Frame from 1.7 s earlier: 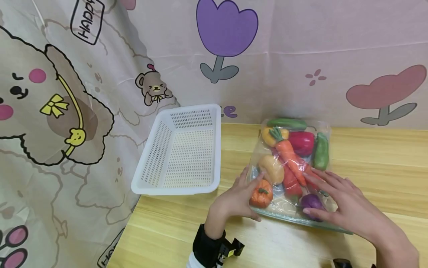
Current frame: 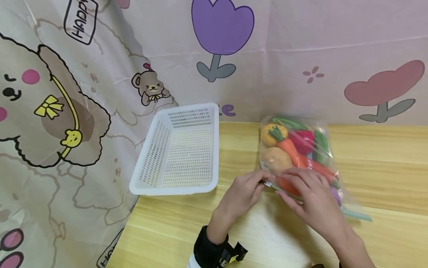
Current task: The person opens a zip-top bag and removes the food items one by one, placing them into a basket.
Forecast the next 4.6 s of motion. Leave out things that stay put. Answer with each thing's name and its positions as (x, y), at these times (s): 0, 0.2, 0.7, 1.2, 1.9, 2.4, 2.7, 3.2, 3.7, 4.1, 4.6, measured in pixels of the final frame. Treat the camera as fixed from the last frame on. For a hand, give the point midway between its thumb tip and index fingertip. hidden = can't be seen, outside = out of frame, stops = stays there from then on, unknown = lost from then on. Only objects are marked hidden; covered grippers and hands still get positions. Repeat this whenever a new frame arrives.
clear zip-top bag: (300, 162) (300, 163) (299, 163) (296, 155) (296, 151) (296, 151) (294, 154) (292, 163) stops
small orange pumpkin: (286, 185) (286, 185) (286, 185) (286, 185) (286, 185) (286, 185) (286, 185) (286, 185) (286, 185) (286, 185) (272, 184)
left hand: (275, 183) (278, 186) (279, 187) (266, 180) (244, 168) (237, 167) (255, 181) (261, 173) (261, 174) (280, 189) (287, 194)
right hand: (284, 188) (282, 191) (283, 191) (305, 188) (366, 178) (375, 178) (361, 182) (343, 202) (307, 188) (315, 185) (312, 185)

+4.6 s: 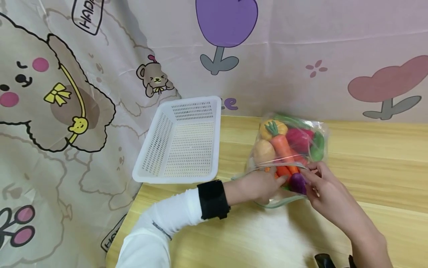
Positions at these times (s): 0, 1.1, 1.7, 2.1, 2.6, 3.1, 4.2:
small orange pumpkin: (269, 179) (233, 179) (202, 159) (202, 166) (199, 167) (193, 169) (193, 169)
left hand: (283, 189) (241, 188) (209, 163) (211, 165) (236, 164) (298, 192) (299, 189)

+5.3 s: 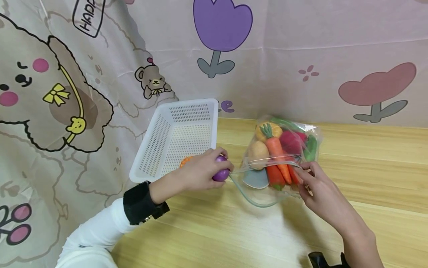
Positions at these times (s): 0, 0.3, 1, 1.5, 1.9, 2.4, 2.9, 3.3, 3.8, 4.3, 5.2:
purple onion: (220, 169) (208, 165) (203, 164) (202, 166) (201, 167) stops
left hand: (232, 180) (219, 172) (214, 166) (217, 168) (228, 171) (272, 195) (291, 192) (290, 191) (293, 191) (298, 193) (284, 179)

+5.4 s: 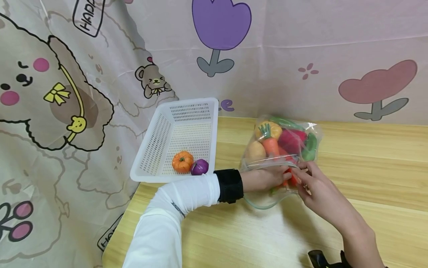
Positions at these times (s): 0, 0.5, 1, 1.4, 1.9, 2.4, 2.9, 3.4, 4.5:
orange carrot with green top: (272, 153) (270, 160) (272, 167) (273, 167) (275, 167) (277, 176) (274, 186) (263, 194) (236, 196)
left hand: (288, 177) (280, 171) (283, 196) (285, 189) (285, 186) (282, 197) (273, 206) (261, 214) (249, 221)

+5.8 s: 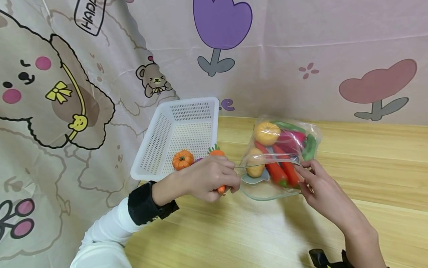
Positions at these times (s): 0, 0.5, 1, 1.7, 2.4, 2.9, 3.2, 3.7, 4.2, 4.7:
orange carrot with green top: (218, 167) (208, 162) (203, 166) (203, 163) (206, 159) (200, 148) stops
left hand: (227, 189) (221, 181) (217, 180) (214, 172) (214, 161) (207, 158) (209, 164) (209, 163) (251, 177) (266, 180)

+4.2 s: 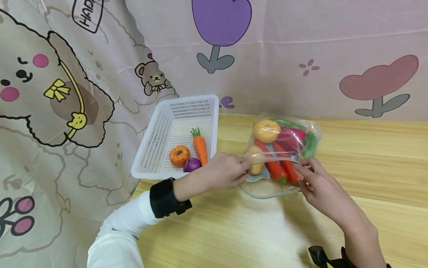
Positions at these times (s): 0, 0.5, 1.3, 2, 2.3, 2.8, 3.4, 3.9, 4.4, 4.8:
tan potato: (255, 160) (255, 160) (261, 159) (267, 175) (270, 179) (273, 185) (263, 190) (228, 172) (212, 166) (210, 162)
left hand: (250, 175) (266, 178) (277, 169) (279, 178) (282, 184) (287, 197) (276, 202) (239, 181) (222, 172) (218, 164)

